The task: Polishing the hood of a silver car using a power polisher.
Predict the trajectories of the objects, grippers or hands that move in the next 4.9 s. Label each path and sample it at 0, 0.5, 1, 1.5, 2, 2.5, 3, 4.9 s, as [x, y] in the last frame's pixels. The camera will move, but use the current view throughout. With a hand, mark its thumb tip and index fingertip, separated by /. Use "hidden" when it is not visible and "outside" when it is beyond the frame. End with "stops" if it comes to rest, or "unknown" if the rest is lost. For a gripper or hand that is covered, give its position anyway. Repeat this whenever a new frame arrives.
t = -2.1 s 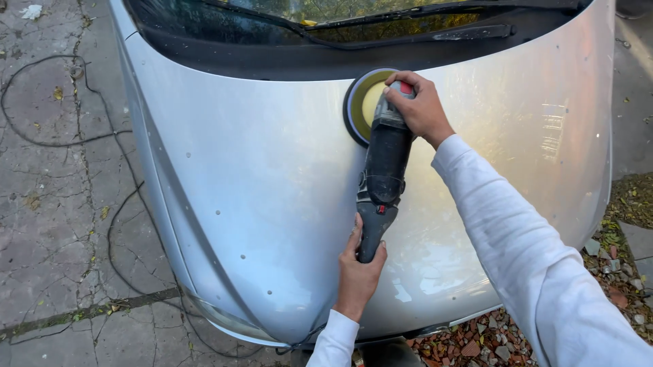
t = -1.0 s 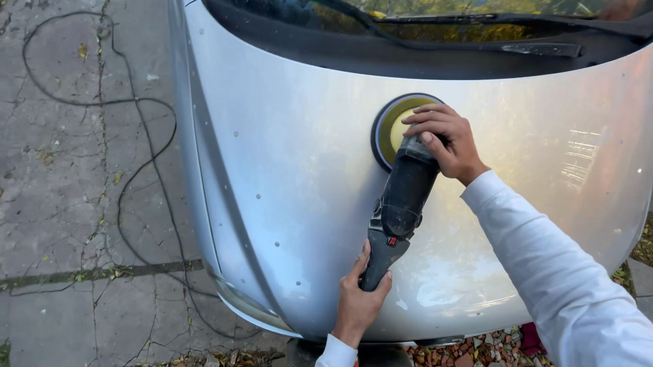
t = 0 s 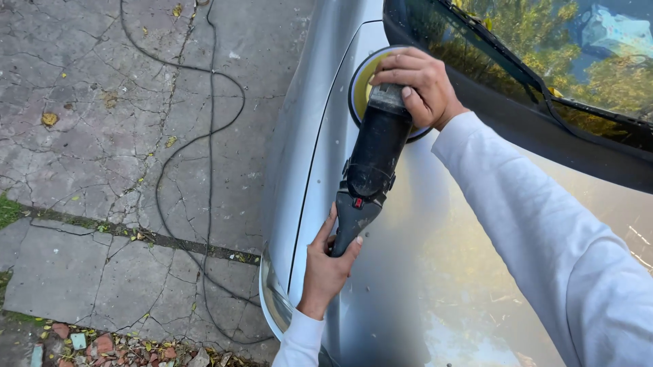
black power polisher with yellow pad: [379, 141] [371, 104] [411, 187] [547, 269] [547, 296] [455, 281] [406, 244] [343, 322]
left hand: [359, 243]/[336, 205] [342, 208]/[320, 169] [384, 291]/[358, 244] outside/[468, 317] outside/[473, 344] outside/[401, 335] [393, 350]/[367, 304] outside
right hand: [399, 97]/[372, 84] [395, 54]/[371, 40] [440, 151]/[407, 130] [601, 245]/[559, 216] [600, 272]/[554, 238] [486, 254]/[451, 228] [429, 209]/[396, 191] [352, 301]/[324, 282]

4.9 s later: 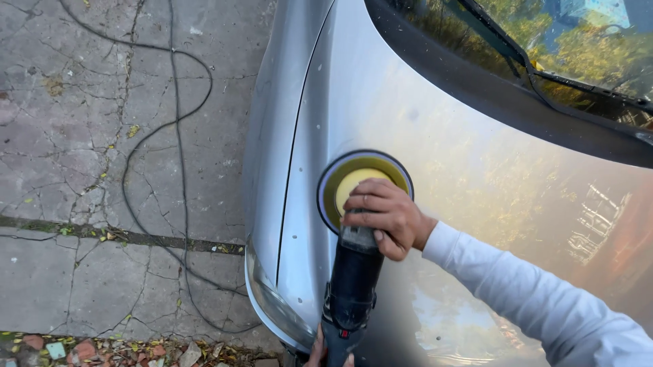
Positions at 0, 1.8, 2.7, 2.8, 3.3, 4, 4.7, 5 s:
black power polisher with yellow pad: [357, 263] [319, 290] [293, 193] [288, 221] [302, 298] [304, 230] [289, 85] [394, 150]
left hand: [344, 352]/[318, 320] outside/[268, 345] [249, 292]/[224, 245] [249, 312]/[226, 267] outside/[246, 341] [267, 323]/[240, 277] [260, 215]/[222, 171] [346, 264]/[311, 213]
right hand: [376, 234]/[343, 221] [343, 267]/[312, 249] [308, 167]/[299, 137] [304, 196]/[295, 166] [328, 292]/[307, 270] [335, 201]/[308, 178] [320, 4]/outside [441, 106]/[410, 85]

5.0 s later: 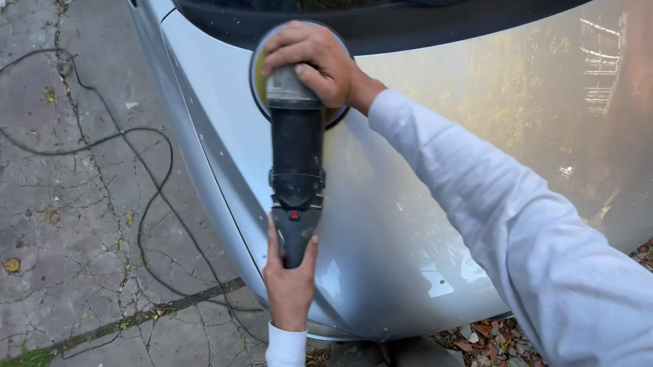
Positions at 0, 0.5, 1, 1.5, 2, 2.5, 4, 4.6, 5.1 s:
black power polisher with yellow pad: [297, 133] [473, 127] [376, 164] [255, 163] [347, 152] [453, 133] [283, 179] [386, 124] [547, 120]
left hand: [316, 243]/[272, 215] [445, 234]/[408, 192] [386, 268]/[343, 236] [302, 258]/[260, 242] [364, 255]/[319, 227] [445, 240]/[401, 202] [337, 268]/[299, 251] [409, 231]/[360, 202] [522, 224]/[476, 182]
right hand: [299, 80]/[270, 76] [508, 76]/[469, 63] [388, 113]/[356, 111] [245, 110]/[213, 113] [360, 102]/[324, 96] [481, 80]/[441, 69] [267, 126]/[240, 136] [394, 60]/[358, 60] [590, 61]/[546, 50]

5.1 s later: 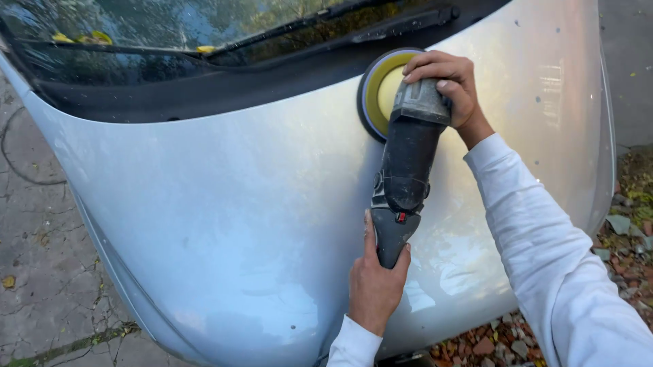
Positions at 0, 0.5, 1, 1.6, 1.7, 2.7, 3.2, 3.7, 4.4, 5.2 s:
black power polisher with yellow pad: [411, 145] [327, 226] [203, 274] [273, 257] [308, 256] [298, 326] outside outside outside outside
left hand: [403, 247]/[361, 207] [347, 326]/[306, 291] [254, 359]/[220, 339] [299, 355]/[261, 316] [319, 358]/[281, 314] outside/[237, 353] outside outside outside outside
right hand: [436, 88]/[404, 78] [327, 175]/[304, 172] [181, 240]/[152, 244] [272, 216]/[245, 209] [313, 212]/[286, 202] [335, 307]/[317, 283] outside/[351, 340] outside outside/[488, 366] outside

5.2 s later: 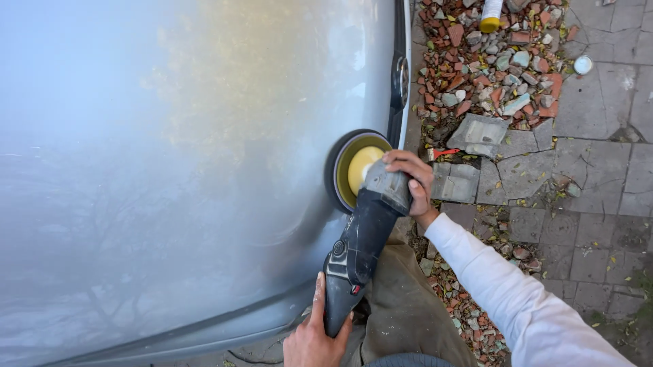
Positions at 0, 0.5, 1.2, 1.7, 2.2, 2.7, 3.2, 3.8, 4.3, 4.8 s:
black power polisher with yellow pad: [371, 222] [358, 218] [354, 110] [367, 119] [385, 195] [402, 156] [459, 54] [413, 27] [403, 143] [391, 99]
left hand: [346, 320]/[313, 276] [338, 317]/[304, 273] [341, 213]/[299, 170] [348, 239]/[326, 207] [350, 303]/[342, 273] [369, 261]/[357, 231] [424, 166]/[413, 132] [396, 157]/[374, 126] [380, 251]/[363, 225] [388, 221]/[365, 199]
right hand: [412, 183]/[384, 172] [396, 178]/[370, 169] [393, 56]/[362, 47] [408, 59]/[372, 50] [426, 158]/[401, 146] [444, 111]/[419, 103] outside outside [441, 82]/[408, 74] [426, 23]/[387, 23]

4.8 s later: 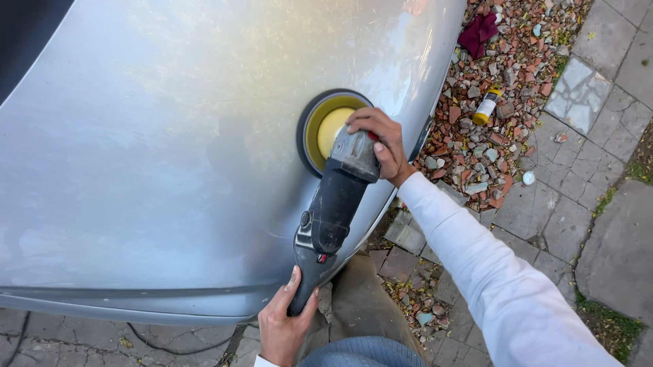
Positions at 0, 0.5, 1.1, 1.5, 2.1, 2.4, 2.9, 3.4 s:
black power polisher with yellow pad: [339, 192] [362, 113] [355, 159] [337, 227] [325, 220] [341, 164] [325, 155] [315, 225]
left hand: [312, 295]/[297, 269] [346, 225]/[327, 195] [342, 270]/[323, 243] [316, 326]/[302, 304] [313, 321]/[294, 300] [332, 279]/[311, 252] [324, 274]/[300, 250] [311, 324]/[289, 311]
right hand: [373, 147]/[349, 133] [398, 51]/[368, 42] [387, 103]/[358, 93] [366, 183]/[342, 172] [349, 172]/[324, 162] [368, 106]/[338, 94] [348, 90]/[316, 83] [332, 175]/[308, 170]

